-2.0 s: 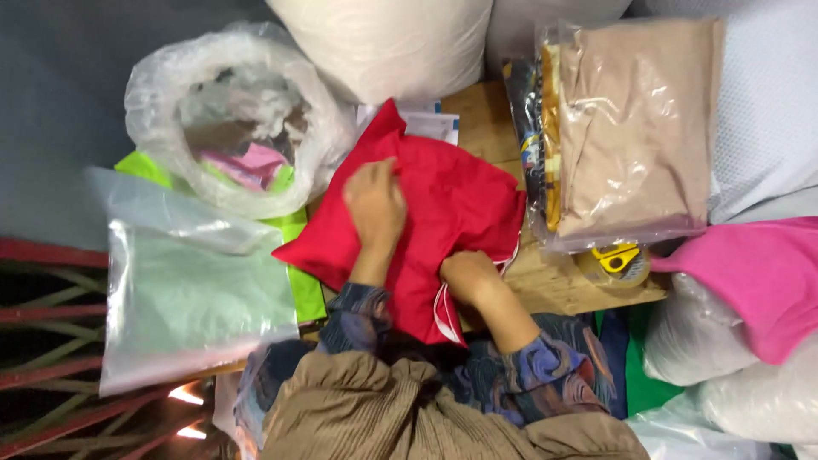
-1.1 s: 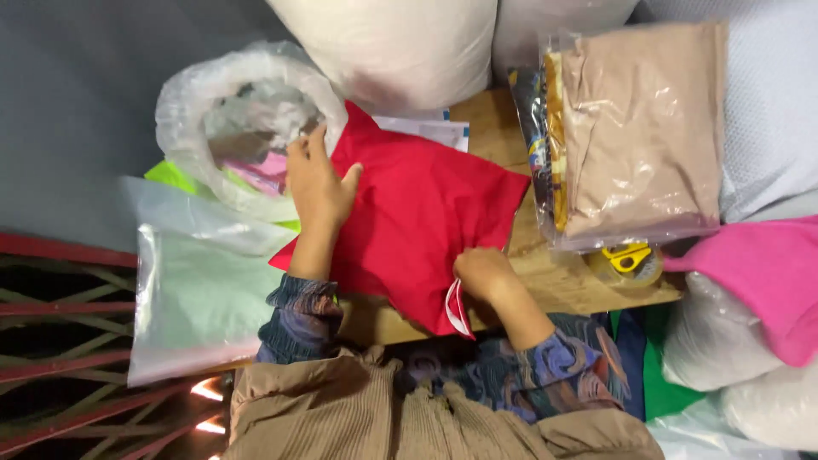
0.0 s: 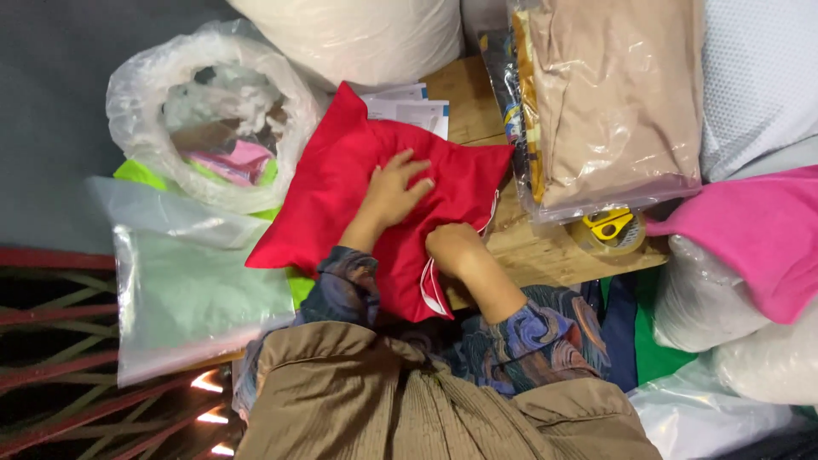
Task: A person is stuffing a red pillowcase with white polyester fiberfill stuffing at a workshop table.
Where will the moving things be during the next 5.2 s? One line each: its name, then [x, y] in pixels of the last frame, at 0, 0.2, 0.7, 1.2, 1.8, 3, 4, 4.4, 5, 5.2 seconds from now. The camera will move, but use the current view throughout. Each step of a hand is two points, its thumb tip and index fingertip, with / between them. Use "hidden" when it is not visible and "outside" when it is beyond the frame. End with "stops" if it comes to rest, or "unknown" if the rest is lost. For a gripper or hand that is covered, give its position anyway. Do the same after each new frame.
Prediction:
red pillowcase: [383, 204] [384, 205] [412, 208] [364, 167] [400, 208] [375, 230] [393, 177] [400, 189] [416, 178] [417, 179]
left hand: [431, 184]/[431, 164] [315, 192]/[294, 171] [370, 226]/[355, 216] [275, 174]/[250, 155] [401, 209]/[388, 178] [369, 271]/[359, 269] [354, 229]/[338, 203] [378, 257]/[361, 228] [389, 251]/[371, 213] [391, 255]/[371, 217]
right hand: [442, 250]/[440, 251] [441, 259]/[439, 253] [456, 247]/[453, 240] [467, 240]/[461, 235] [455, 262]/[455, 255] [387, 320]/[377, 303] [461, 137]/[483, 123] [401, 182]/[409, 171] [435, 143]/[444, 137] [415, 159]/[418, 140]

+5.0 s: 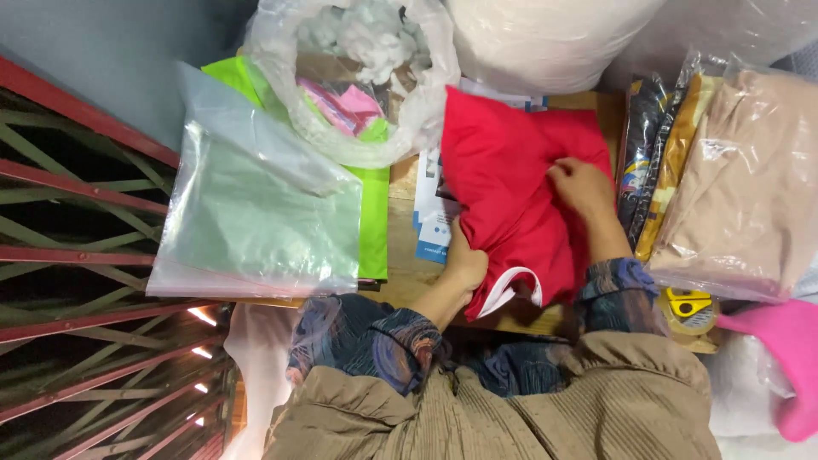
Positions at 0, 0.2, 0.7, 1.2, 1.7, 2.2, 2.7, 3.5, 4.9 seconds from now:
red pillowcase: [524, 194] [525, 196] [528, 200] [520, 200] [525, 208] [517, 214] stops
left hand: [481, 258]/[470, 213] [480, 262]/[467, 216] [488, 261]/[475, 225] [486, 264]/[467, 228] [503, 235]/[446, 206] [499, 217]/[494, 175] [491, 239]/[487, 216] [478, 337]/[504, 271] [429, 184]/[430, 188]
right hand: [550, 167]/[555, 162] [524, 174]/[530, 156] [529, 137]/[518, 128] [473, 171]/[459, 155] [599, 190]/[595, 168] [595, 239]/[599, 223] [564, 265]/[559, 245] [555, 291]/[543, 258] [595, 282]/[602, 220]

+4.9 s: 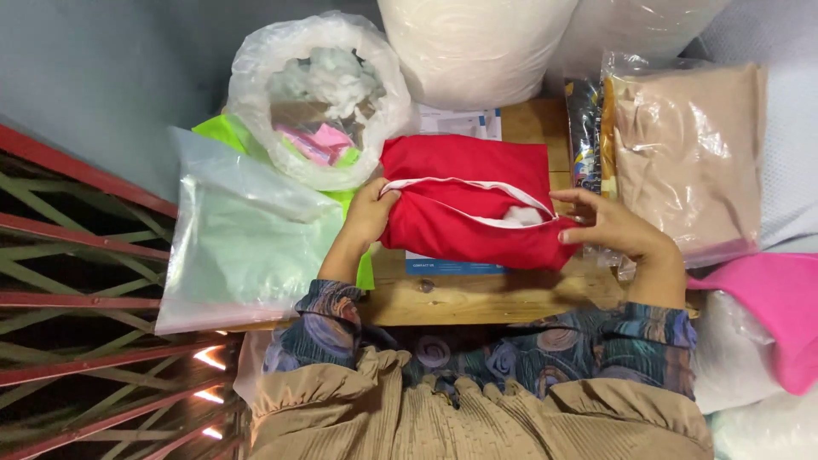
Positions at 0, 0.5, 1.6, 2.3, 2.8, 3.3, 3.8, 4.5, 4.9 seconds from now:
red pillowcase: [473, 204] [491, 225] [471, 205] [467, 215] [452, 205] [449, 199] [451, 194] [486, 225] [471, 208]
left hand: [397, 191]/[399, 195] [335, 208]/[347, 206] [371, 226]/[370, 228] [423, 293]/[425, 259] [389, 225]/[392, 219] [393, 210]/[387, 147] [392, 193]/[387, 189] [391, 205]/[384, 194] [352, 169]/[371, 152]
right hand: [551, 248]/[551, 196] [649, 201]/[655, 198] [591, 175]/[593, 179] [592, 171]/[595, 165] [553, 202]/[561, 171] [512, 218]/[515, 216] [526, 177]/[531, 176] [669, 163]/[670, 164] [623, 153]/[624, 150]

